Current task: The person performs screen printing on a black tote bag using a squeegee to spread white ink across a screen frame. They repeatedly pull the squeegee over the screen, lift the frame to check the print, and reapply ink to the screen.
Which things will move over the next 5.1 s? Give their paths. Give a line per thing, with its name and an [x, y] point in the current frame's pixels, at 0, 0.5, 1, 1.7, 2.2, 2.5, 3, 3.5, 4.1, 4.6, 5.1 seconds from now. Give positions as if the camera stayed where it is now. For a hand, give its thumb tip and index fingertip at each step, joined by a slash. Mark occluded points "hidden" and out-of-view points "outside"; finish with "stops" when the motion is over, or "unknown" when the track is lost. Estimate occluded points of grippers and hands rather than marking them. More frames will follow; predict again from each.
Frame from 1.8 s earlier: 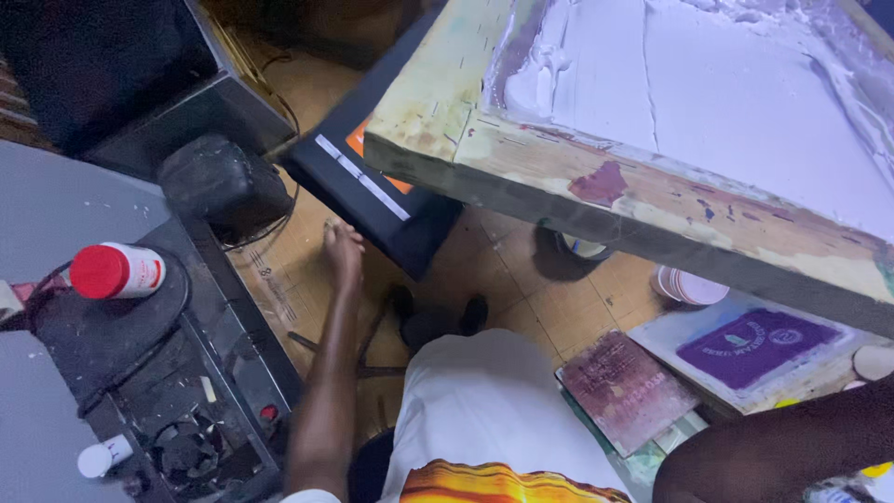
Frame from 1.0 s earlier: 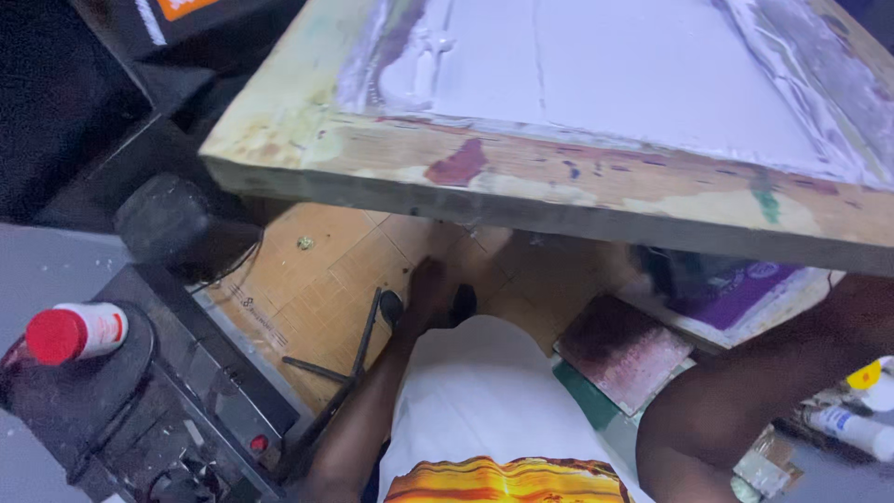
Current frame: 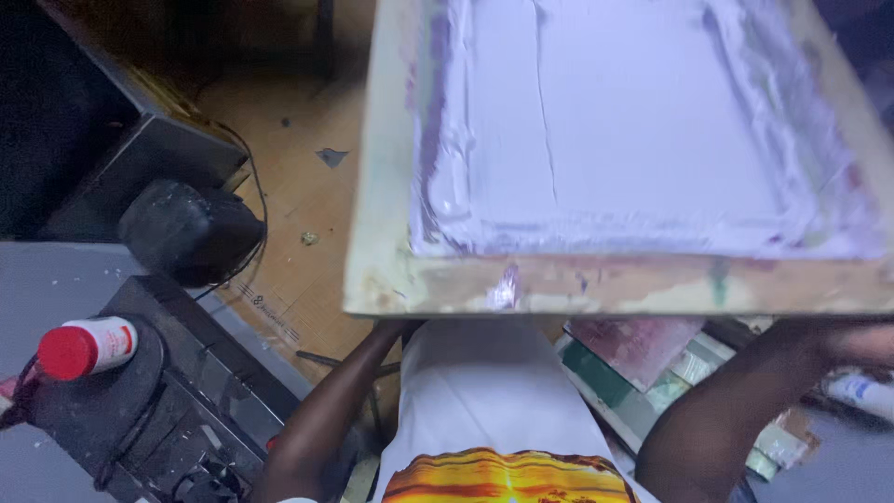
wooden screen printing frame with white ink: [622, 112] [516, 167] [510, 164] [494, 156] [486, 149] [488, 150] [482, 146] [488, 157] [492, 157] [488, 154] [494, 146]
dark gray squeegee: hidden [539, 11] [539, 11] [533, 83] [551, 60] [480, 52] [438, 121] [416, 236] [491, 127] [484, 103] [464, 188]
left hand: [436, 292]/[435, 291] [363, 276]/[385, 268] [374, 258]/[379, 267] [369, 258]/[381, 279] stops
right hand: outside [674, 302]/[666, 277] [524, 109]/[526, 105] [557, 121]/[550, 95] [575, 74]/[576, 82] [511, 75]/[511, 59] [477, 111]/[452, 103] [425, 231]/[428, 237] [520, 149]/[509, 116] [506, 122]/[493, 101] [483, 199]/[473, 183]

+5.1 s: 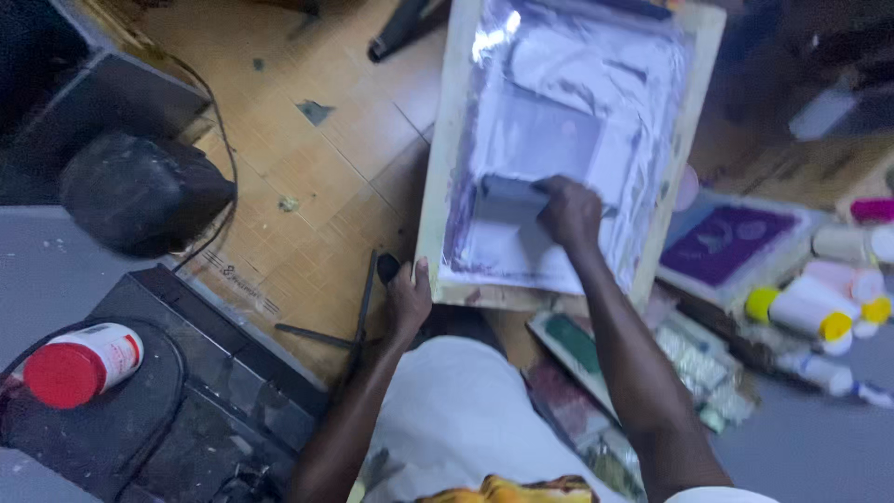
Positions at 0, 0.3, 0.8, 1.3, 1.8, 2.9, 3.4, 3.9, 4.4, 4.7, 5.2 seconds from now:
wooden screen printing frame with white ink: [566, 147] [565, 147] [568, 154] [556, 147] [549, 145] [562, 149] [577, 159] [583, 149] [574, 160] [586, 150] [588, 150]
dark gray squeegee: [538, 193] [530, 266] [591, 145] [572, 253] [568, 279] [529, 262] [601, 62] [544, 249] [628, 79] [597, 166] [608, 200]
left hand: [423, 257]/[423, 276] [418, 255]/[417, 274] [421, 261]/[422, 278] [414, 251]/[412, 270] [415, 252]/[416, 264] [415, 260]/[418, 280] [430, 284]/[433, 297] [427, 284]/[431, 299] [425, 285]/[430, 307] stops
right hand: [548, 203]/[535, 182] [542, 266]/[524, 249] [608, 151]/[596, 131] [578, 266]/[569, 240] [575, 274]/[565, 254] [541, 269]/[528, 248] [615, 65]/[610, 50] [564, 247]/[561, 233] [656, 93]/[644, 73] [634, 165]/[624, 154] [648, 212]/[635, 196]

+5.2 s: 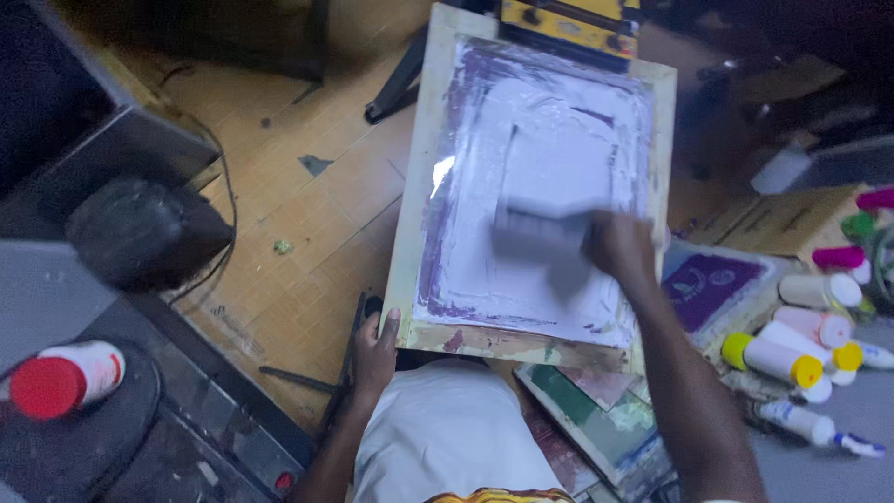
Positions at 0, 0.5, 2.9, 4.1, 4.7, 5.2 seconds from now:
wooden screen printing frame with white ink: [535, 190] [532, 191] hidden hidden hidden [626, 194]
dark gray squeegee: [556, 233] [509, 254] hidden hidden hidden [693, 85]
black tote bag with orange print: hidden hidden hidden [636, 236] [533, 239] hidden
left hand: [392, 314]/[395, 335] [393, 307]/[391, 313] [331, 251]/[345, 260] [552, 306]/[540, 305] [485, 300]/[461, 294] [421, 302]/[446, 295]
right hand: [591, 244]/[580, 230] [527, 246]/[514, 237] unknown

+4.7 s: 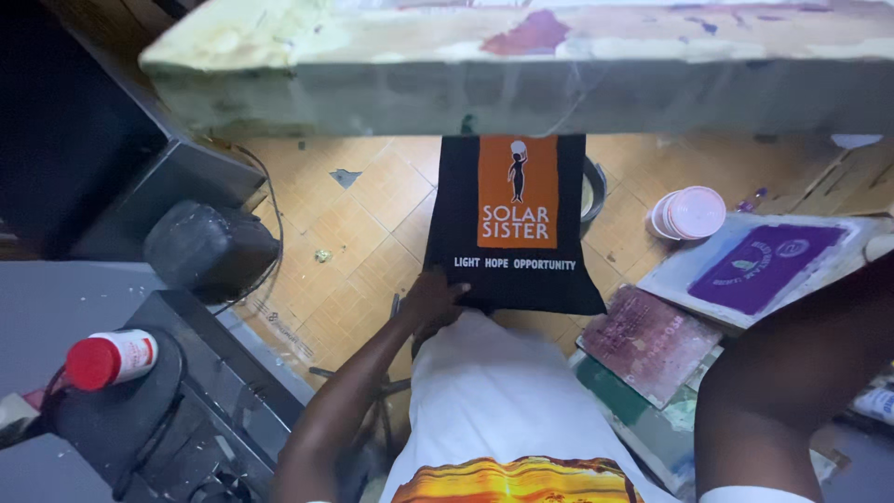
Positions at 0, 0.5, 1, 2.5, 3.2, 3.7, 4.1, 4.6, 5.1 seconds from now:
wooden screen printing frame with white ink: hidden [556, 145] [521, 177] [519, 162] [507, 173] [517, 172] stops
dark gray squeegee: hidden [549, 7] [549, 7] [462, 146] [493, 119] [493, 251] [509, 185] [498, 218] [455, 154]
left hand: [469, 281]/[447, 278] [400, 285]/[422, 276] [389, 272]/[399, 280] [400, 274]/[413, 294] [395, 276]/[412, 299] [395, 272]/[409, 296] [401, 274]/[411, 289] [395, 272]/[406, 280] [398, 297]/[414, 318]

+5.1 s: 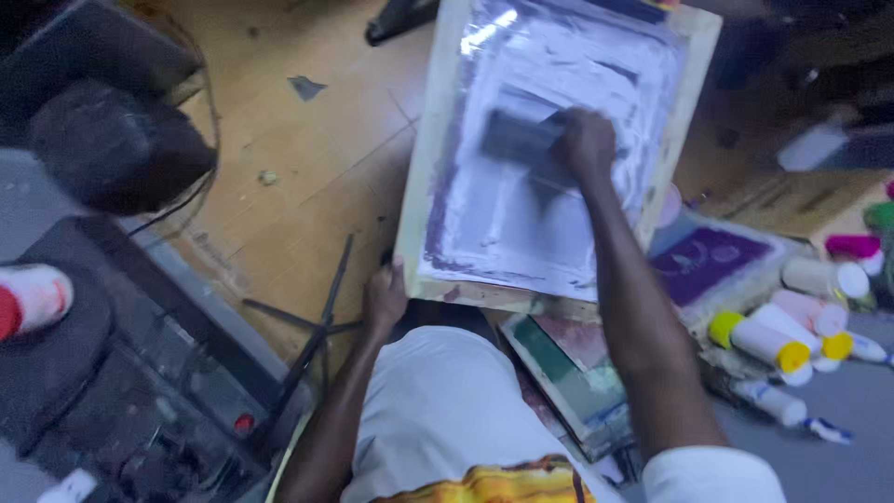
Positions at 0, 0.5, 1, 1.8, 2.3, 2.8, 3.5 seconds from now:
dark gray squeegee: [542, 142] [511, 257] [580, 74] [622, 112] [575, 295] [588, 70] outside
left hand: [395, 264]/[405, 285] [393, 253]/[402, 276] [398, 274]/[404, 294] [399, 271]/[407, 288] [394, 271]/[404, 293] [391, 272]/[403, 291] [373, 268]/[388, 291]
right hand: [555, 143]/[546, 124] [527, 260]/[520, 234] [589, 76]/[585, 69] [628, 125]/[619, 103] [563, 303]/[565, 264] [584, 102]/[572, 66] [635, 7]/outside

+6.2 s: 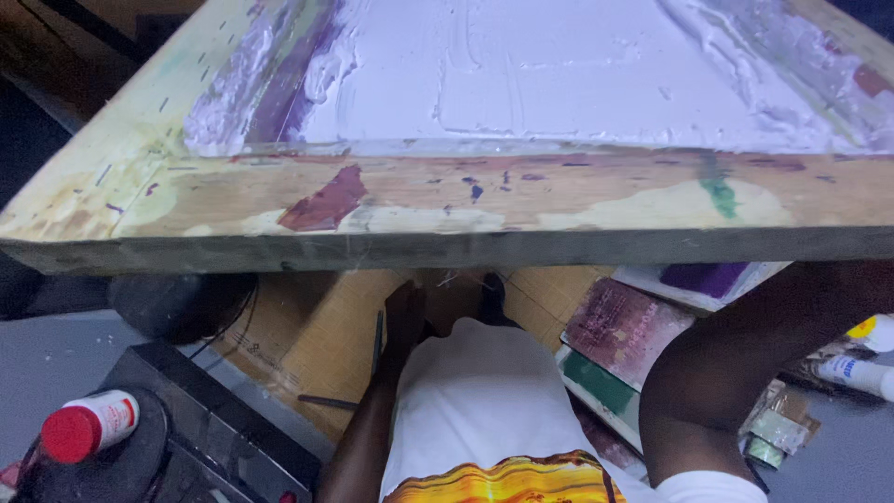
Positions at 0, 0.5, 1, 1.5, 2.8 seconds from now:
wooden screen printing frame with white ink: hidden [516, 97] [519, 111] [528, 114] [501, 186]
dark gray squeegee: hidden hidden outside outside [537, 111]
left hand: [424, 290]/[420, 296] [503, 311]/[518, 302] [506, 347]/[502, 354] [327, 331]/[371, 341] [385, 309]/[396, 334]

